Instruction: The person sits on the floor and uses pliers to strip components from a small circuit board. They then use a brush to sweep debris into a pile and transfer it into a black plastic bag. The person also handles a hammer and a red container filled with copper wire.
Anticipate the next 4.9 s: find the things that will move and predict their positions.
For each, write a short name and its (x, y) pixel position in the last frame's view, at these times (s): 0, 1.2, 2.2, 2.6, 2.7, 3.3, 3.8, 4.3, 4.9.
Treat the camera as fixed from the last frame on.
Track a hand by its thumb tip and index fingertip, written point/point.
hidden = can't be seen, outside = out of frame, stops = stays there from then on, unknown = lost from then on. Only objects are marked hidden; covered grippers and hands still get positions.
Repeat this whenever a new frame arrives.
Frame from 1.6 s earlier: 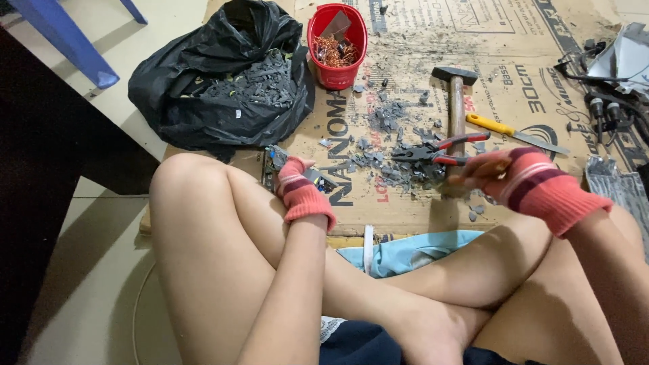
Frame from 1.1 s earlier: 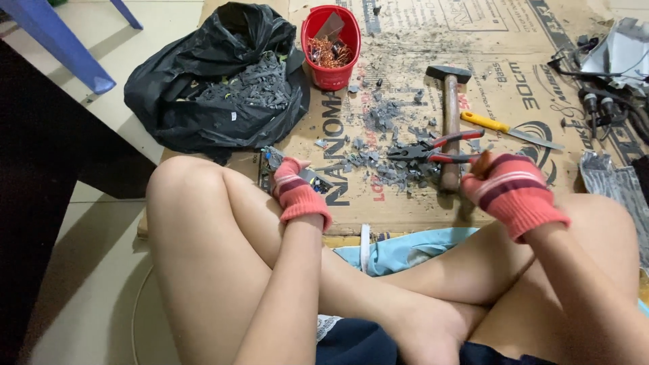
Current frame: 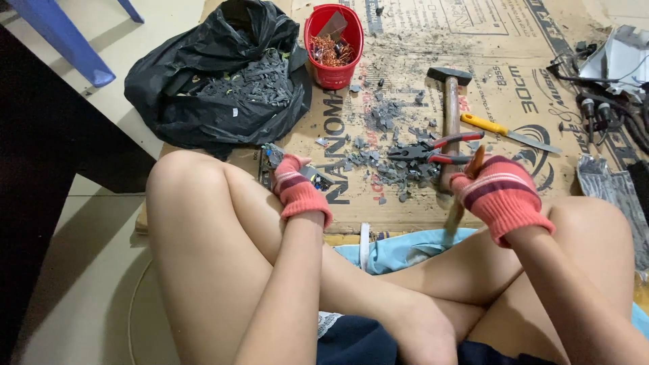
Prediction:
orange-handled paintbrush: (463, 193) (447, 202) (441, 190) (419, 181) (403, 198) (425, 181) (399, 154) (380, 144) (365, 113)
pile of gray debris: (389, 150) (389, 150) (389, 150) (389, 150) (389, 150) (389, 150) (387, 143) (381, 142) (365, 145)
left hand: (301, 157)/(302, 167) (303, 160)/(301, 173) (303, 159)/(308, 168) (305, 156)/(310, 166) (304, 155)/(309, 165) (303, 162)/(292, 173) (303, 162)/(291, 171) (301, 160)/(290, 168) (298, 162)/(286, 172)
right hand: (452, 183)/(470, 187) (457, 205)/(444, 198) (452, 194)/(444, 186) (418, 183)/(418, 171) (409, 201)/(406, 185) (425, 177)/(429, 168) (402, 152)/(404, 141) (385, 148)/(378, 137) (368, 117)/(365, 105)

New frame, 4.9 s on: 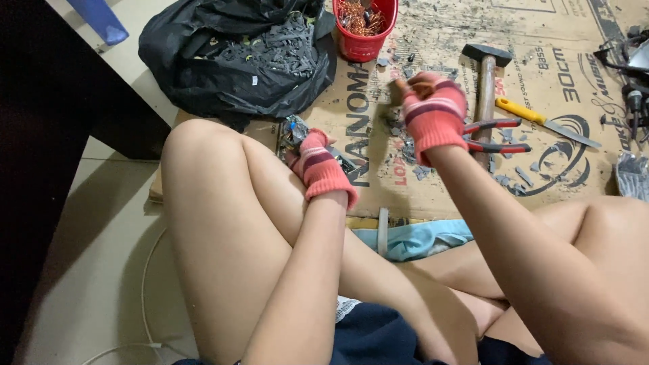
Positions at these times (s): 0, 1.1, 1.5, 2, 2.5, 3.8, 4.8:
orange-handled paintbrush: (401, 89) (371, 79) (402, 143) (455, 159) (477, 145) (619, 176) (565, 136)
small circuit board: (310, 144) (317, 146) (314, 146) (315, 147) (315, 145) (374, 169) (374, 169)
red-handled pliers: (471, 138) (471, 138) (471, 138) (471, 138) (471, 138) (471, 138) outside
wooden-handled hammer: (486, 103) (486, 103) (486, 103) (486, 103) (486, 103) (486, 103) (529, 92)
pile of gray debris: (404, 126) (435, 126) (435, 126) (435, 126) (431, 124) (417, 134) (417, 134)
left hand: (321, 137)/(308, 147) (323, 138)/(309, 143) (322, 137)/(307, 139) (325, 140)/(309, 146) (329, 140)/(311, 144) (394, 180)/(363, 146) (521, 137)/(487, 112)
right hand: (403, 93)/(401, 79) (374, 77)/(373, 67) (426, 123)/(423, 109) (464, 148)/(454, 145) (491, 156)/(477, 145) outside (556, 129)/(549, 133)

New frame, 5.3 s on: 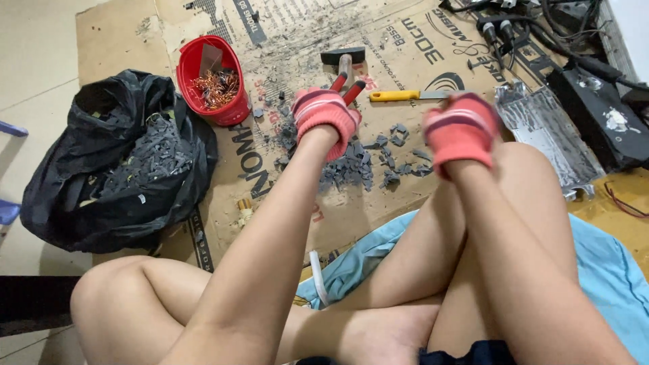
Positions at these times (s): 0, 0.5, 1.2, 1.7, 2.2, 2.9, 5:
orange-handled paintbrush: (419, 108) (426, 123) (393, 135) (390, 123) (371, 92) (504, 82) (294, 79)
red-handled pliers: (341, 96) (338, 97) (339, 94) (337, 96) (331, 93) (345, 121) (148, 181)
wooden-handled hammer: (344, 71) (334, 73) (332, 71) (332, 72) (327, 71) (356, 71) (305, 94)
pile of gray debris: (343, 162) (340, 162) (329, 159) (332, 161) (308, 154) stops
left hand: (354, 116)/(332, 106) (350, 111)/(321, 100) (346, 115)/(321, 104) (349, 115)/(327, 104) (362, 106)/(347, 113) (390, 85)/(362, 89) (250, 204)/(239, 206)
right hand: (448, 107)/(460, 97) (394, 127)/(393, 123) (423, 119)/(424, 108) (400, 115)/(402, 117) (383, 91)/(387, 89) (526, 68)/(521, 76) (306, 55)/(315, 57)

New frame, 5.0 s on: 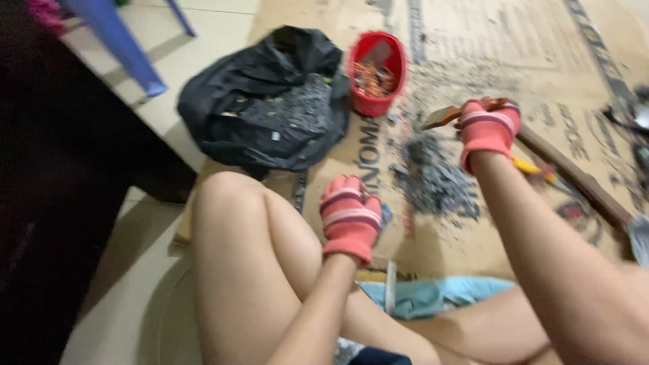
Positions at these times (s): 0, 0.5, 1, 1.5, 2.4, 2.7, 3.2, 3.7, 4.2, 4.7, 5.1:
orange-handled paintbrush: (460, 113) (446, 98) (436, 116) (448, 94) (472, 112) (486, 132) (480, 162) (470, 185) (460, 197) (569, 189) (561, 229)
small circuit board: (377, 215) (362, 189) (363, 190) (371, 194) (370, 196) (371, 196) (374, 201) (373, 203) (376, 203) (352, 215) (370, 217)
pile of gray debris: (438, 178) (425, 165) (427, 167) (431, 170) (433, 171) (431, 172) (432, 175) (429, 178) (433, 175) (446, 175) (449, 163)
left hand: (373, 198)/(362, 195) (371, 189)/(365, 181) (372, 191)/(366, 185) (375, 193)/(368, 187) (375, 196)/(368, 186) (375, 197)/(368, 190) (378, 199)/(370, 191) (379, 201)/(372, 198) (381, 203)/(376, 197) (394, 189)/(390, 177) (423, 152)/(411, 144)
right hand: (488, 98)/(496, 104) (455, 69)/(465, 70) (445, 83)/(449, 90) (467, 81)/(470, 84) (479, 105)/(479, 99) (483, 130)/(488, 129) (487, 150)/(490, 148) (473, 172)/(487, 186) (481, 180)/(482, 194) (564, 226)/(583, 210) (447, 179)/(471, 173)

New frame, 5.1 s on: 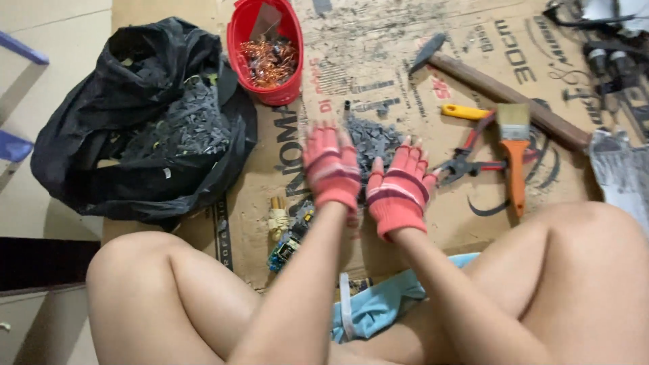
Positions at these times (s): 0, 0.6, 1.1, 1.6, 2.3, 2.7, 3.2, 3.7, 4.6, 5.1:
black plastic bag: (147, 124) (147, 124) (147, 124) (147, 124) (152, 116) (125, 117) (154, 103) (154, 102) (161, 101) (169, 115)
pile of gray debris: (371, 147) (360, 118) (349, 118) (169, 113) hidden hidden hidden hidden hidden hidden
left hand: (344, 136)/(333, 128) (357, 115)/(351, 109) (336, 85)/(336, 93) (158, 92)/(156, 81) (125, 122)/(94, 89) (135, 147)/(125, 148) (196, 175)/(170, 197) (156, 142)/(151, 160) (171, 150)/(175, 165) (244, 147)/(248, 137)
right hand: (377, 161)/(403, 144) (353, 114)/(357, 99) (349, 103)/(353, 102) (159, 110)/(161, 102) (120, 43)/(89, 14) (151, 109)/(136, 99) (183, 158)/(172, 140) (139, 127)/(133, 122) (211, 177)/(214, 180) (398, 155)/(388, 151)

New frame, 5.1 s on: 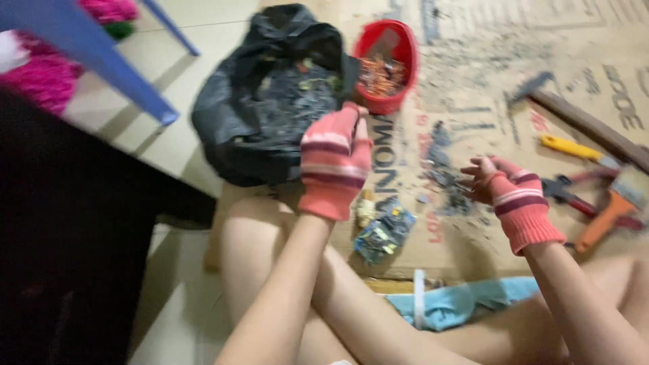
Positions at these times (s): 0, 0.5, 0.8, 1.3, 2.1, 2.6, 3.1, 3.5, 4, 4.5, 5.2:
left hand: (360, 123)/(364, 115) (391, 147)/(389, 133) (418, 166)/(399, 141) (460, 186)/(432, 163) (429, 136)/(426, 121) (373, 82)/(382, 80) (251, 23)/(256, 12) (282, 30)/(285, 39) (259, 40)/(253, 48) (244, 69)/(235, 73) (386, 175)/(396, 169)
right hand: (484, 162)/(472, 159) (436, 116)/(437, 98) (429, 114)/(423, 105) (416, 90)/(418, 59) (436, 147)/(434, 141) (430, 80)/(400, 68) (330, 4)/outside outside/(295, 2) (317, 47)/(318, 61) (400, 66)/(394, 61) (434, 113)/(426, 107)

